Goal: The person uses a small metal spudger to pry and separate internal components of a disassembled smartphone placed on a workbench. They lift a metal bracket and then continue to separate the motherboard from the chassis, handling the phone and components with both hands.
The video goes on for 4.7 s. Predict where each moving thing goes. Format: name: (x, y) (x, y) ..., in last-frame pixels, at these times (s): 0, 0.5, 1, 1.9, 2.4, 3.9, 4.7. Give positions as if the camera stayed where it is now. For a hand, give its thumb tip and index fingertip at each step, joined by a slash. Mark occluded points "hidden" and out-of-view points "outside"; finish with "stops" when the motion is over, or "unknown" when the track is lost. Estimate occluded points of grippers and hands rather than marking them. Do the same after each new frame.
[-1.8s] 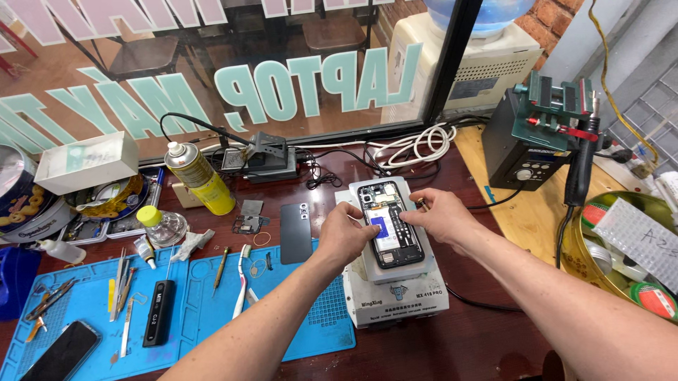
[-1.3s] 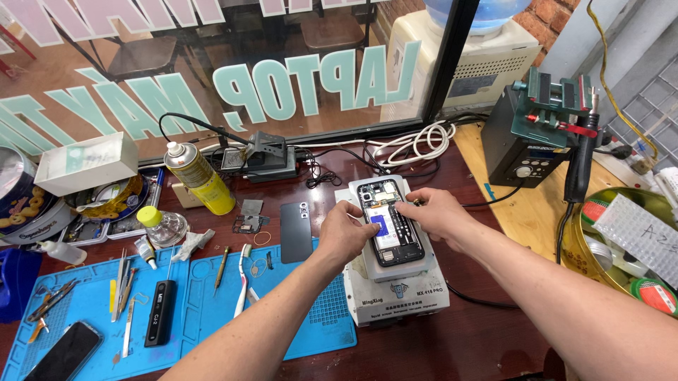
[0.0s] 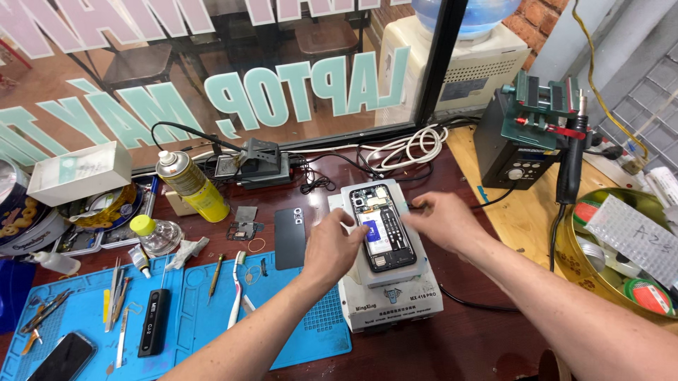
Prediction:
slim brass screwdriver tool: (415, 211) (395, 198) (391, 201) (399, 207) (391, 204) (401, 195) (421, 203)
left hand: (366, 228)/(350, 224) (384, 257)/(383, 227) (381, 254)/(383, 228) (381, 254)/(382, 228) (382, 254)/(383, 227) (382, 279)/(373, 237) (376, 237)/(367, 218)
right hand: (405, 221)/(417, 204) (386, 200)/(385, 191) (386, 205)/(382, 195) (386, 216)/(389, 197) (379, 210)/(380, 195) (405, 169)/(393, 192) (416, 210)/(414, 192)

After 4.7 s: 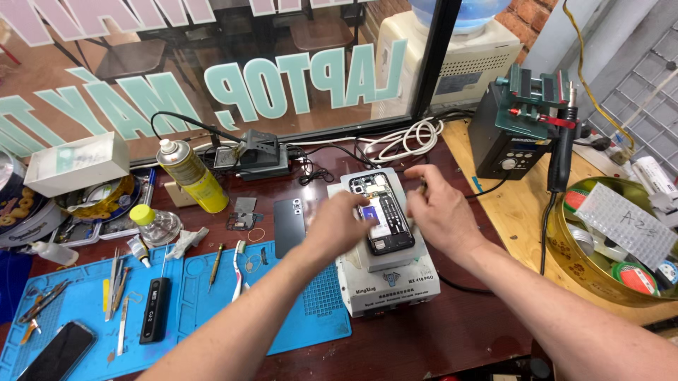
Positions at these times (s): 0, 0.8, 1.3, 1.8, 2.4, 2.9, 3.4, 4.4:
opened smartphone with exposed battery: (381, 214) (380, 213) (385, 171) (375, 181) (383, 214) (383, 217) (383, 220) (386, 223)
slim brass screwdriver tool: (421, 188) (422, 227) (444, 243) (433, 193) (413, 186) (397, 181) (393, 152) (375, 167)
left hand: (376, 222)/(367, 204) (352, 172)/(354, 181) (334, 161)/(347, 165) (346, 176)/(365, 184) (364, 227)/(371, 224) (361, 225)/(355, 226) (355, 195)/(349, 183) (358, 199)/(355, 187)
right hand: (415, 195)/(413, 178) (406, 241)/(409, 231) (422, 189)/(421, 193) (413, 144)/(409, 158) (388, 185)/(391, 189) (390, 187)/(395, 190) (377, 145)/(379, 154) (372, 159)/(377, 156)

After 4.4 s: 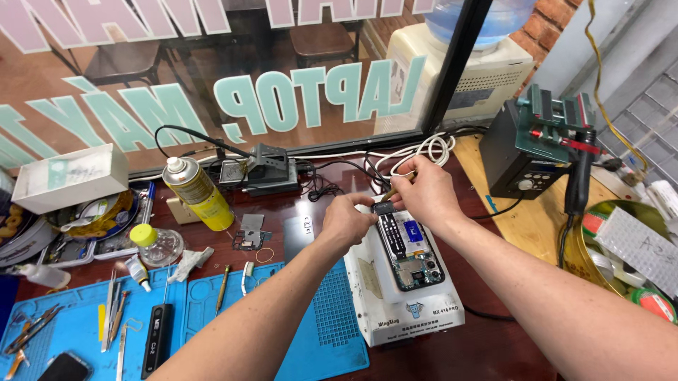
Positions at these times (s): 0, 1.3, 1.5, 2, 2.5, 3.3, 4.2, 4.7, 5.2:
slim brass screwdriver tool: (397, 187) (368, 183) (369, 186) (370, 186) (379, 189) (390, 179) (414, 188) stops
left hand: (377, 218)/(372, 206) (378, 218)/(373, 206) (377, 219)/(373, 205) (375, 220)/(371, 207) (369, 212)/(368, 202) (368, 202)/(365, 202) (377, 206)/(382, 204) (382, 204)/(383, 204) (364, 201)/(368, 189)
right hand: (395, 179)/(399, 176) (370, 182)/(359, 176) (368, 176)/(355, 174) (371, 179)/(357, 177) (380, 184)/(375, 178) (387, 178)/(380, 167) (412, 185)/(409, 175) (420, 186)/(417, 178) (419, 185)/(414, 170)

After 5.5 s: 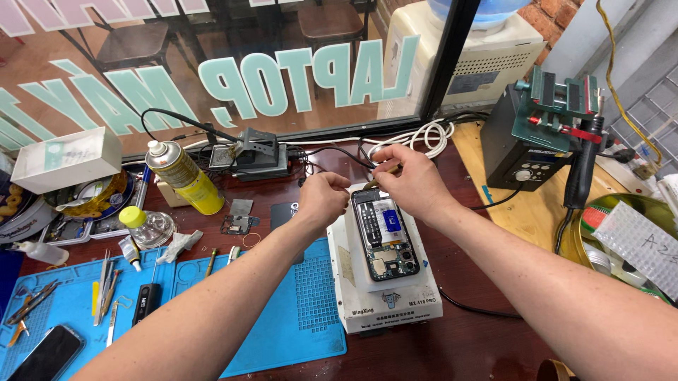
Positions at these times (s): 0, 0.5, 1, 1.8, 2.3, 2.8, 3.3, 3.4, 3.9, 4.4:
slim brass screwdriver tool: (383, 177) (381, 179) (387, 176) (403, 174) (400, 176) (398, 173) (384, 171) (381, 172) (381, 178) (380, 178)
left hand: (345, 195)/(348, 186) (347, 198)/(349, 189) (354, 198)/(353, 189) (338, 207)/(337, 202) (335, 209)/(332, 198) (334, 193)/(332, 194) (358, 196)/(361, 188) stops
right hand: (379, 175)/(375, 158) (375, 176)/(374, 162) (385, 169)/(385, 154) (397, 171)/(397, 160) (393, 172)/(393, 160) (391, 172)/(392, 159) (388, 167)/(384, 156) (387, 170)/(374, 156) stops

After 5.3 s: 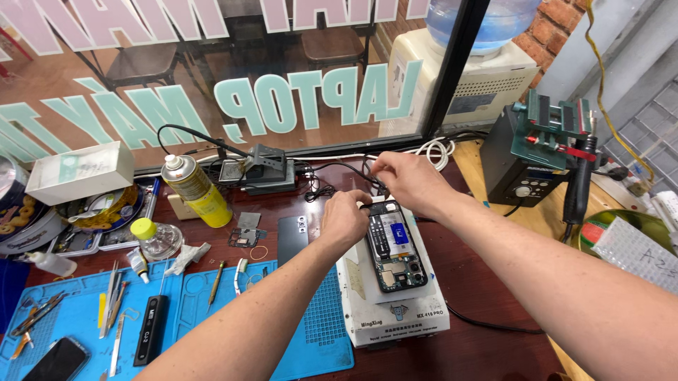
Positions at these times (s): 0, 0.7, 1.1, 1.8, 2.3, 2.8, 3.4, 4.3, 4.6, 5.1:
slim brass screwdriver tool: (387, 190) (386, 190) (392, 185) (425, 188) (441, 194) (435, 195) (400, 190) (391, 188) (390, 189) (386, 191)
left hand: (368, 214)/(371, 201) (367, 212)/(369, 201) (376, 210)/(373, 201) (379, 205)/(390, 201) (383, 208)/(394, 192) (365, 185)/(374, 162) (332, 218)/(334, 196) (338, 215)/(338, 202) (342, 203)/(347, 196) (362, 207)/(368, 199)
right hand: (384, 175)/(378, 172) (383, 187)/(379, 175) (392, 173)/(385, 169) (427, 175)/(422, 170) (441, 184)/(435, 179) (437, 182)/(429, 179) (397, 182)/(393, 174) (392, 175)/(391, 169) (391, 178)/(391, 170) (385, 180)/(381, 170)

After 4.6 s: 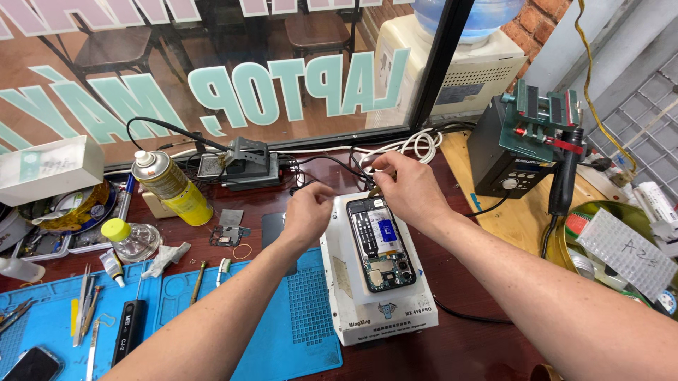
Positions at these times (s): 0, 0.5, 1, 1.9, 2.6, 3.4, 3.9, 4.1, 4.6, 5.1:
slim brass screwdriver tool: (377, 186) (373, 189) (363, 188) (356, 187) (364, 184) (393, 172) (398, 176) (399, 177) (395, 184) (390, 183)
left hand: (327, 201)/(332, 193) (349, 205)/(354, 196) (348, 208)/(356, 199) (347, 208)/(353, 197) (347, 207)/(353, 195) (327, 198)/(330, 195) (324, 217)/(326, 205) (323, 215)/(325, 202) (346, 199)/(361, 192) (352, 211)/(369, 206)
right hand: (378, 175)/(377, 167) (372, 178)/(367, 166) (362, 182)/(353, 178) (352, 174)/(346, 171) (368, 178)/(352, 167) (393, 165)/(389, 155) (399, 168)/(394, 159) (399, 169)/(394, 159) (399, 176)/(392, 164) (394, 173)/(388, 163)

